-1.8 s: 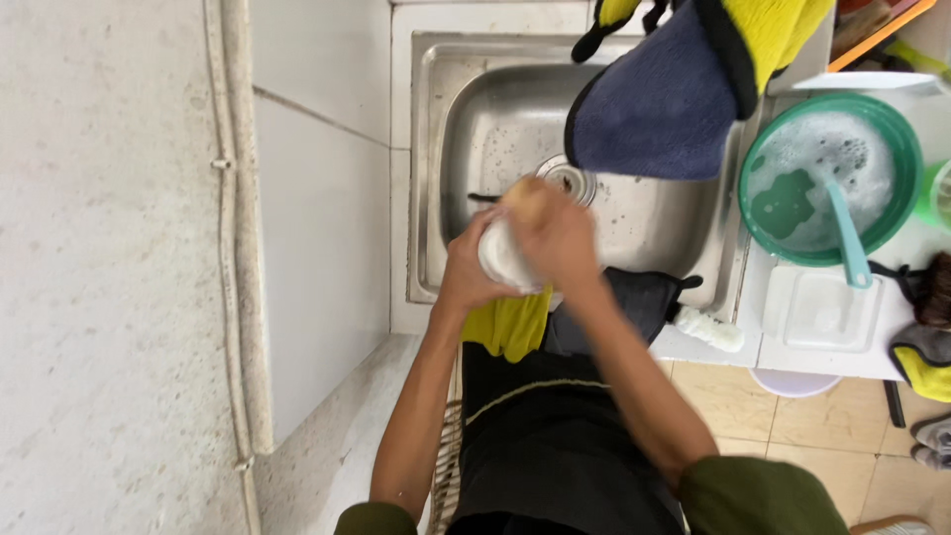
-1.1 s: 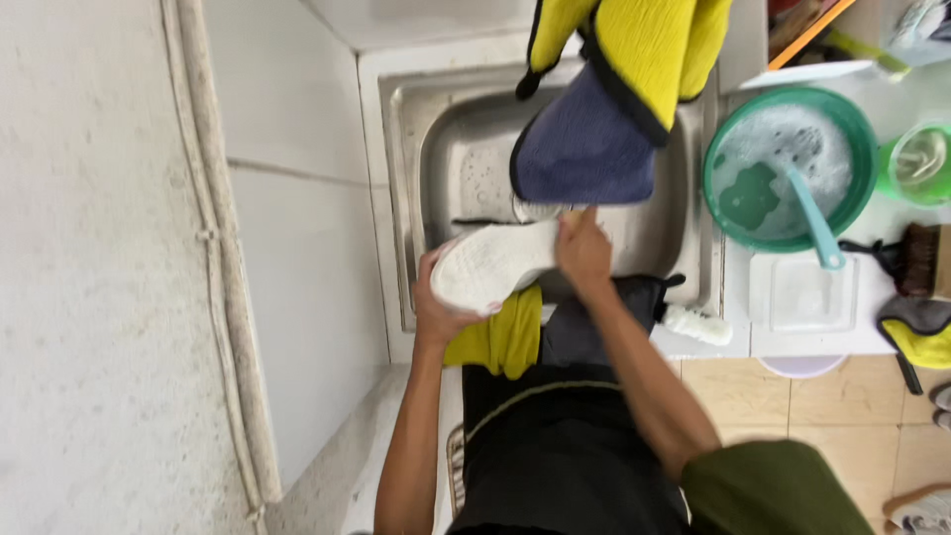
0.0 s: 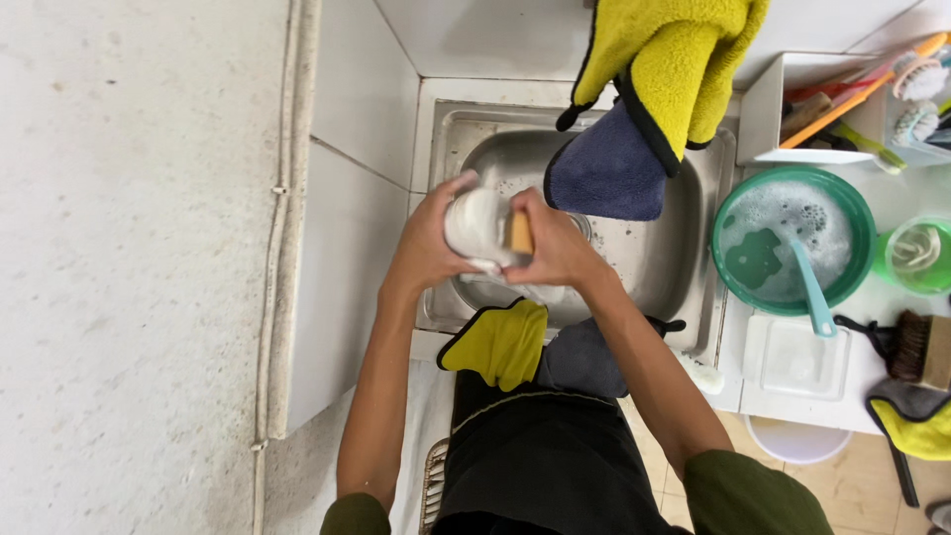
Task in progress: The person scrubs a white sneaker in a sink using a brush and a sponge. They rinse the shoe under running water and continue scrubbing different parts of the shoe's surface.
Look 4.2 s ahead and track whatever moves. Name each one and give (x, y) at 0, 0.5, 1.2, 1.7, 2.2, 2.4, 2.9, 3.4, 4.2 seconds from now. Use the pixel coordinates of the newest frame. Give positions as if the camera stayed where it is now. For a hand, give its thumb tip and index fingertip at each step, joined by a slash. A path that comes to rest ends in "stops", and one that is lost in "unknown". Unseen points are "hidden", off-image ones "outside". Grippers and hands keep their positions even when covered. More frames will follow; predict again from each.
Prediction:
white sneaker: (478, 227) (489, 280) (489, 295) (512, 287) (533, 295) (523, 293) (543, 283) (567, 277) (530, 282)
wooden scrub brush: (520, 230) (504, 287) (497, 261) (588, 253) (596, 269) (600, 275) (608, 291) stops
black toothbrush: (512, 225) (512, 225) (512, 225) (512, 225) (523, 226) (502, 241) (631, 257) (835, 284) (711, 452)
left hand: (497, 279)/(470, 183) (500, 304)/(487, 251) (507, 322)/(486, 277) (510, 329)/(488, 268) (538, 338)/(519, 273) (524, 337)/(503, 277) (538, 318)/(532, 258) (555, 310)/(549, 251) (529, 313)/(513, 278)
right hand: (501, 274)/(516, 209) (504, 296)/(508, 270) (490, 278)/(494, 263) (575, 265)/(581, 262) (543, 231)/(533, 223) (510, 240)/(512, 240) (592, 204)/(610, 188) (741, 282)/(739, 275) (556, 300)/(535, 294)

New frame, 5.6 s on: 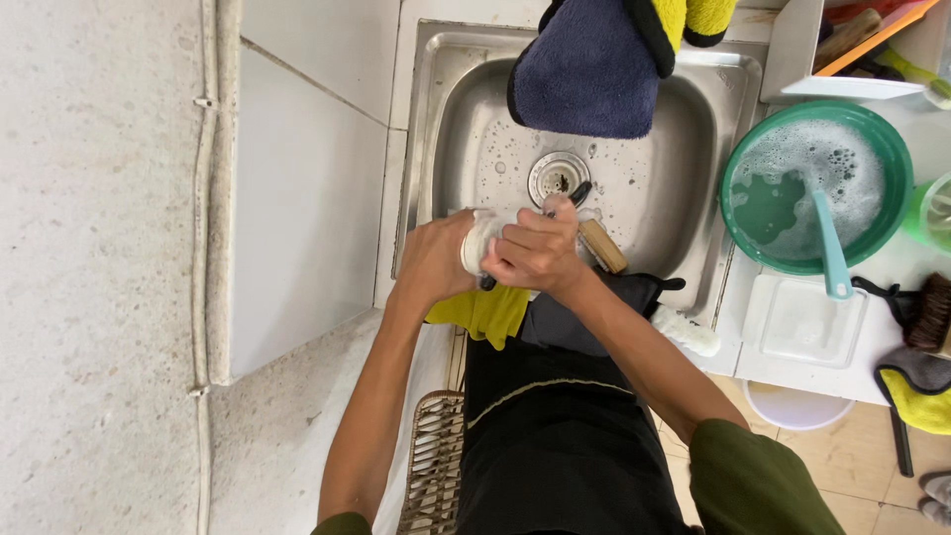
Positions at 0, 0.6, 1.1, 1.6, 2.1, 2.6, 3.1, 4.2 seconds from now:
black toothbrush: (544, 226) (516, 194) (493, 198) (505, 228) (523, 192) (547, 199) (504, 280) (522, 238)
left hand: (498, 277)/(479, 234) (491, 272)/(471, 232) (485, 266)/(462, 226) (476, 264)/(458, 221) (485, 278)/(464, 218) (486, 283)/(468, 216) (484, 276)/(460, 219) (478, 284)/(455, 223)
right hand: (514, 210)/(527, 229) (515, 188)/(527, 211) (503, 196)/(519, 216) (504, 216)/(521, 240) (528, 185)/(539, 207) (537, 179)/(541, 208) (523, 262)/(520, 267) (532, 248)/(524, 243)

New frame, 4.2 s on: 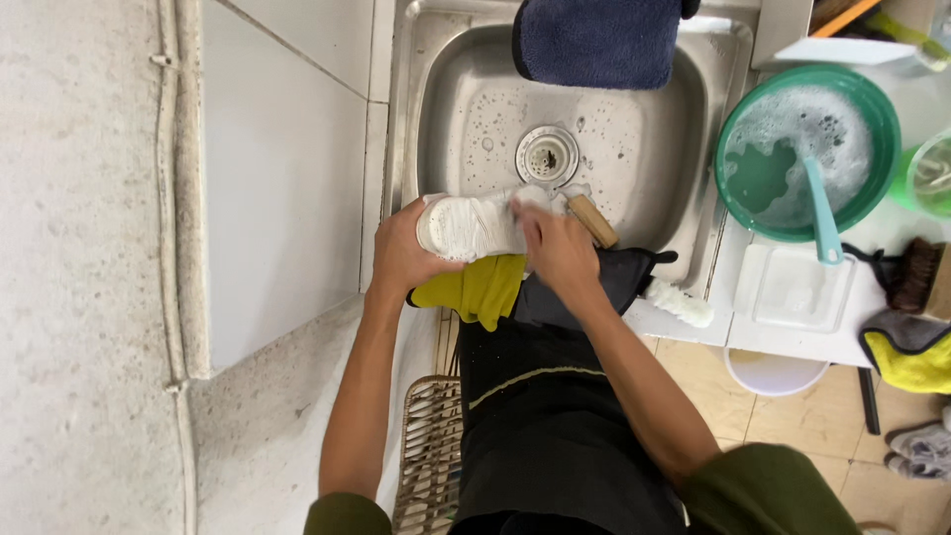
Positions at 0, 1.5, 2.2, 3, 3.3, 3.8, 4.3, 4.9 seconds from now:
white sneaker: (481, 226) (475, 232) (474, 230) (489, 205) (516, 177) (509, 200) stops
black toothbrush: (523, 217) (543, 221) (545, 203) (544, 218) (593, 127) (561, 159) (558, 163) (528, 241)
left hand: (472, 270)/(446, 207) (458, 267)/(437, 205) (458, 266)/(435, 209) (519, 297)/(493, 236) (502, 270)/(464, 197) (504, 247)/(507, 154) (513, 253)/(496, 165) (511, 250)/(475, 171)
right hand: (526, 231)/(517, 227) (536, 230)/(530, 222) (543, 219)/(542, 207) (524, 142)/(537, 164) (525, 162)/(584, 120) (570, 158)/(556, 177) (552, 179)/(545, 134) (530, 243)/(503, 226)

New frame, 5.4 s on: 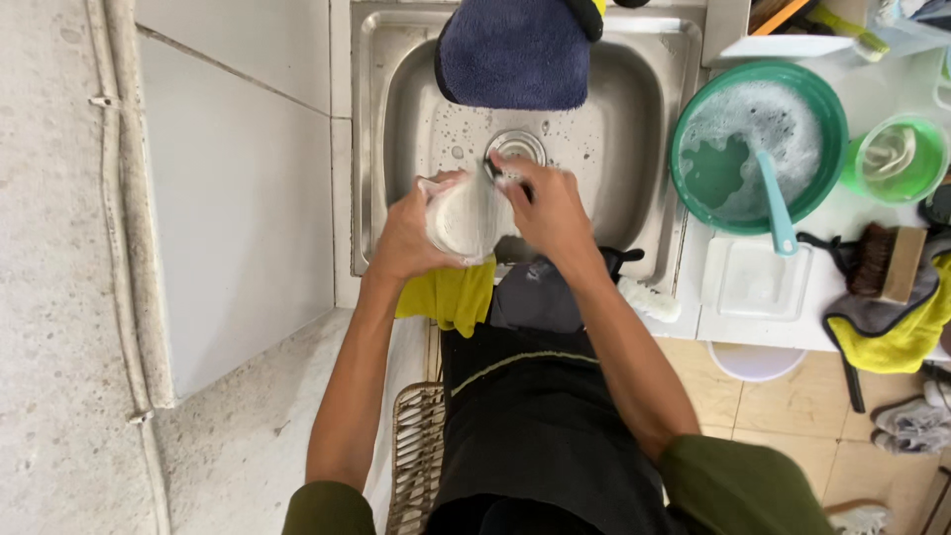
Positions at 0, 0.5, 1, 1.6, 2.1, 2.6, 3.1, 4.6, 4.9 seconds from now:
black toothbrush: (507, 177) (481, 236) (510, 212) (475, 258) (501, 254) (519, 219) (457, 229) (539, 196) (521, 192)
left hand: (479, 263)/(449, 185) (480, 258)/(447, 185) (488, 268)/(459, 195) (491, 265)/(459, 188) (475, 255)/(437, 183) (463, 251)/(422, 174) (476, 254)/(436, 175) (493, 281)/(455, 208) (493, 280)/(452, 209)
right hand: (499, 200)/(491, 197) (486, 238)/(486, 232) (490, 215)/(475, 197) (495, 261)/(471, 248) (505, 253)/(486, 236) (516, 231)/(505, 208) (480, 237)/(457, 215) (535, 204)/(527, 187) (518, 208)/(510, 186)

